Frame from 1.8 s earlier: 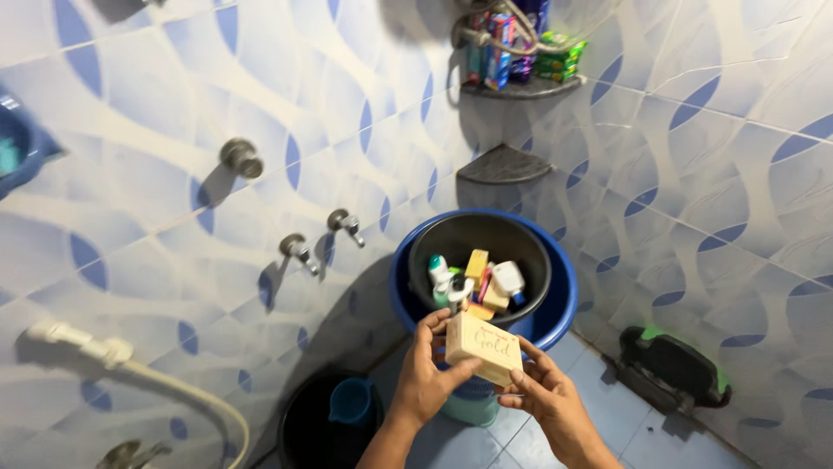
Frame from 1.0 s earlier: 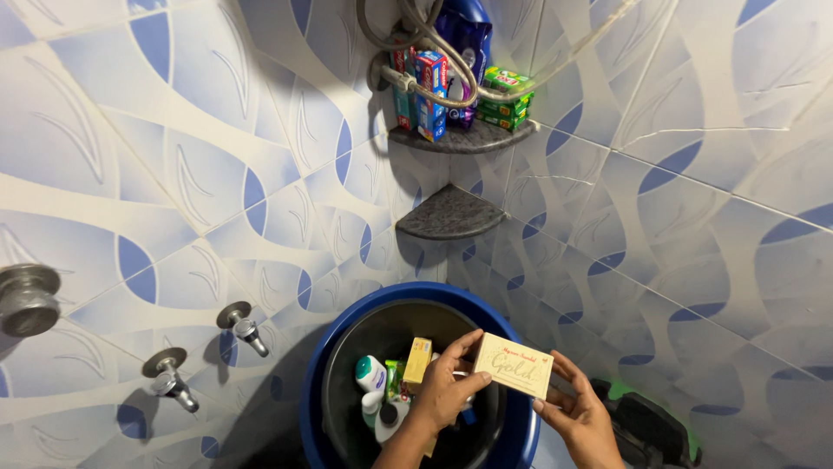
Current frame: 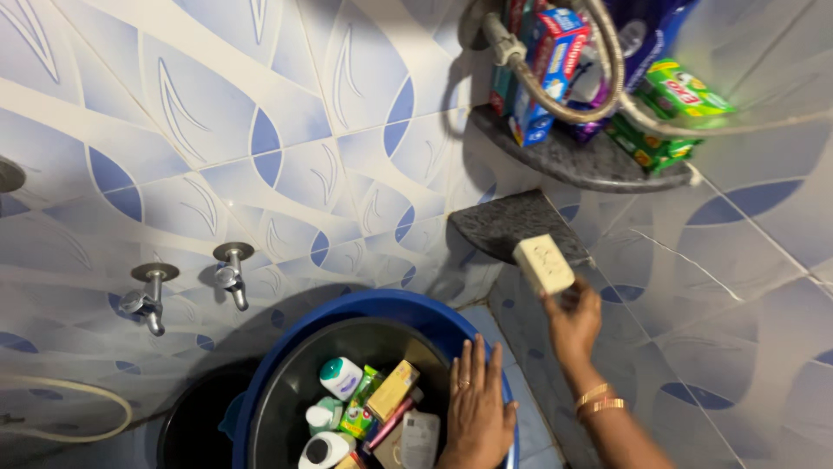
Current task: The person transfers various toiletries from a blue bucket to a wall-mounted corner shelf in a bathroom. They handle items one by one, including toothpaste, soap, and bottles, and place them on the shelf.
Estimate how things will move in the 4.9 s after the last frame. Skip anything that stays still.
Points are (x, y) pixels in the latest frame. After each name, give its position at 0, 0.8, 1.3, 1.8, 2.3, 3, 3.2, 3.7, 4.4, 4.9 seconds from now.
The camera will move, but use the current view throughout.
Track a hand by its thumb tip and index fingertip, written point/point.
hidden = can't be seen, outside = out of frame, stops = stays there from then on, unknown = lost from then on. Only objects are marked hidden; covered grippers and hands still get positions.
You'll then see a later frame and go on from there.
cream Gold soap box: (544, 264) (536, 191) stops
yellow and red Gold soap box: (392, 390) (392, 390) (392, 390) (392, 390) (392, 390) (413, 363) (409, 360) (421, 361) (400, 368) (400, 365)
left hand: (515, 404)/(493, 344) (512, 387)/(516, 364) (520, 398)/(522, 358) (413, 382)/(407, 380) (405, 389)/(398, 370) (413, 388)/(392, 373) (393, 355)/(387, 353) (395, 369)/(408, 353) (397, 377)/(401, 347) (406, 382)/(401, 339)
right hand: (542, 294)/(572, 278) (544, 215)/(561, 203) (551, 283)/(556, 276) (468, 385)/(469, 373) (440, 388)/(441, 367) (446, 385)/(449, 366) (445, 386)/(450, 366) (435, 388)/(443, 367) (404, 406)/(420, 357) (401, 404)/(424, 353)

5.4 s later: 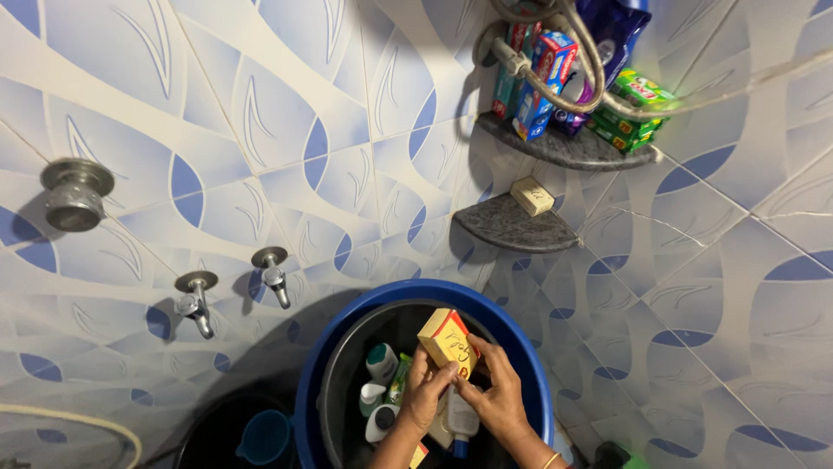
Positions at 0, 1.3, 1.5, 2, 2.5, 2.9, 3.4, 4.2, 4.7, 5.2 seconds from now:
yellow and red Gold soap box: (448, 343) (528, 185) stops
cream Gold soap box: (440, 430) (440, 430) (440, 430) (440, 430) (440, 430) (440, 430) (440, 430) (428, 419) (417, 397) (404, 403)
left hand: (452, 363)/(443, 333) (532, 339)/(528, 320) (532, 337)/(528, 319) (524, 329)/(524, 317) (488, 343)/(477, 355) (408, 404)/(398, 389) (394, 417)/(393, 389) (390, 407)/(392, 388) (396, 408)/(394, 389) (411, 432)/(398, 378)
right hand: (456, 379)/(472, 337) (534, 197)/(543, 189) (534, 197)/(543, 189) (541, 263)/(543, 255) (540, 357)/(541, 357) (472, 402)/(469, 383) (455, 419)/(452, 402) (437, 433)/(427, 400) (419, 415)/(423, 369) (404, 425)/(411, 375)

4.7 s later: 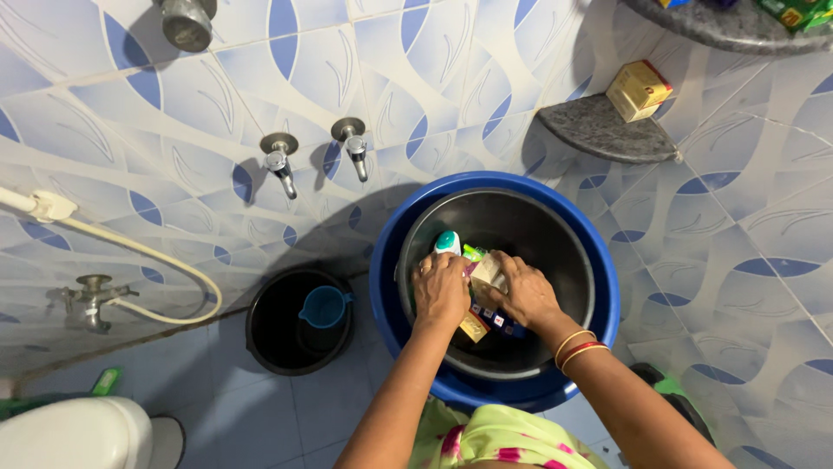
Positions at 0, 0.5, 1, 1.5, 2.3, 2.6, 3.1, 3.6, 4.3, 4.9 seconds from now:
cream Gold soap box: (488, 274) (482, 272) (471, 260) (470, 259) (468, 254) (484, 258) (550, 255) (666, 149) (632, 83) (639, 78)
left hand: (468, 279)/(468, 262) (482, 301)/(475, 251) (474, 281)/(461, 234) (475, 280)/(459, 234) (460, 253)/(441, 230) (475, 259)/(457, 232) (536, 268)/(513, 229) (634, 271)/(624, 216) (626, 273)/(627, 247) (638, 268)/(636, 246)
right hand: (487, 290)/(496, 251) (478, 292)/(489, 250) (476, 316)/(473, 300) (482, 323)/(486, 299) (477, 288)/(496, 242) (491, 293)/(510, 245) (551, 297)/(571, 258) (663, 178)/(691, 160) (633, 100)/(658, 85) (637, 98)/(671, 78)

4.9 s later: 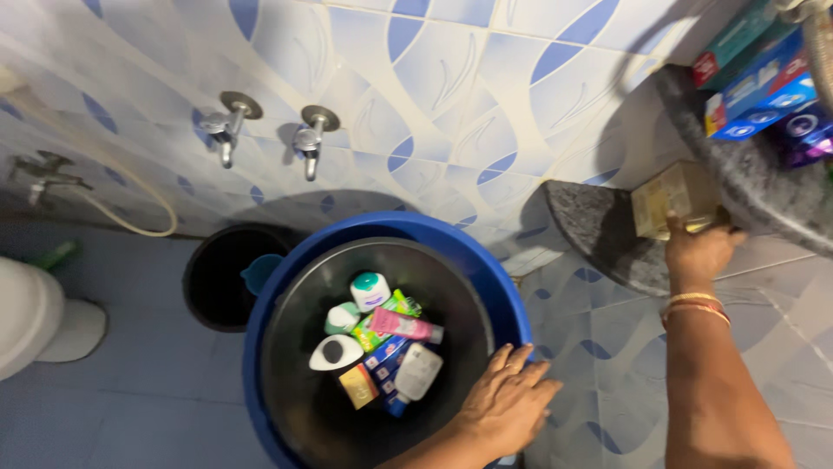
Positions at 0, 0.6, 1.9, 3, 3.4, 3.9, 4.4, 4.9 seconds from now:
cream Gold soap box: (682, 195) (701, 206) stops
yellow and red Gold soap box: (359, 386) hidden hidden hidden (418, 375) (427, 380) (419, 387) (418, 385)
left hand: (540, 410)/(554, 385) (432, 344)/(441, 330) (378, 333)/(383, 329) (372, 339)/(377, 332) (382, 397)/(377, 358) (408, 415)/(383, 343) (403, 401)/(382, 353) (401, 400)/(382, 354)
right hand: (669, 216)/(719, 212) (479, 370)/(484, 357) (379, 368)/(389, 357) (364, 370)/(389, 357) (430, 395)/(460, 374) (448, 397)/(471, 372) (427, 423)/(468, 367) (426, 407)/(470, 366)

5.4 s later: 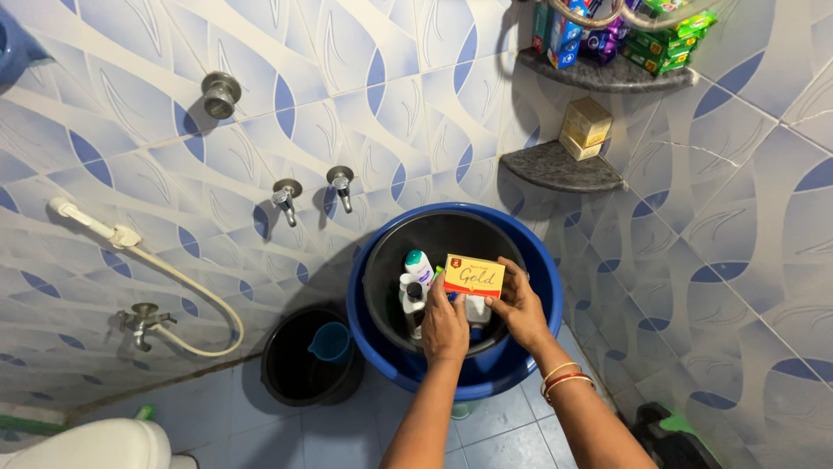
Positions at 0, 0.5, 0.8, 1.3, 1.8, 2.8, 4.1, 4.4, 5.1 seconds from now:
yellow and red Gold soap box: (474, 276) (477, 285) (476, 285) (464, 287) (497, 241) hidden (589, 103) stops
left hand: (462, 294)/(439, 271) (455, 300)/(448, 284) (454, 301)/(450, 290) (449, 300)/(443, 285) (502, 282)/(483, 248) (560, 256)/(555, 238) (458, 282)/(449, 288) (422, 293)/(423, 280) (430, 303)/(436, 274)
right hand: (486, 300)/(499, 258) (490, 306)/(503, 266) (487, 308)/(503, 267) (479, 316)/(496, 277) (508, 274)/(532, 254) (587, 122)/(611, 112) (494, 286)/(497, 279) (495, 279)/(500, 266) (504, 280)/(507, 267)

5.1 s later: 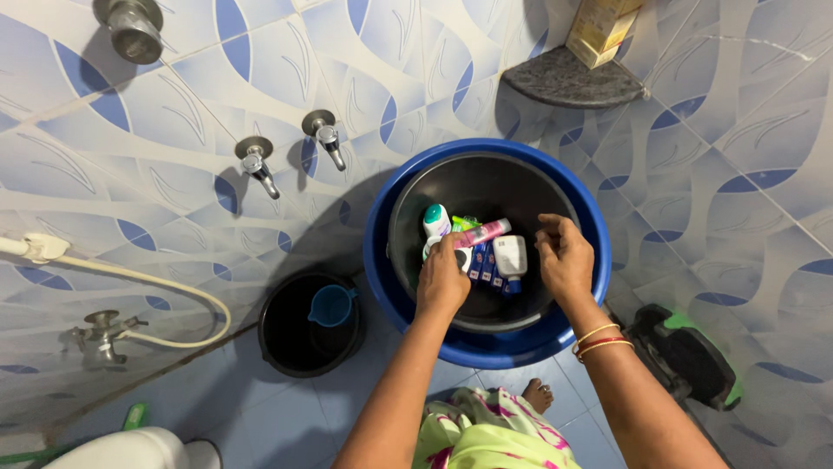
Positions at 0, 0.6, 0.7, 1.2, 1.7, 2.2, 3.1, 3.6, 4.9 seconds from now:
white Cetaphil bottle with blue cap: (510, 257) (502, 255) (500, 251) (493, 241) (481, 252) (497, 255) (498, 256) (517, 237) outside
left hand: (458, 268)/(460, 235) (467, 259)/(463, 244) (466, 259)/(462, 246) (456, 261)/(458, 250) (465, 269)/(456, 233) (497, 270)/(475, 244) (476, 260)/(466, 263) (502, 235)/(497, 218) (612, 16)/outside
right hand: (542, 234)/(543, 218) (502, 262)/(505, 236) (499, 269)/(500, 240) (489, 257)/(492, 233) (487, 267)/(490, 233) (508, 272)/(515, 234) (505, 270)/(507, 244) (519, 256)/(521, 224) outside

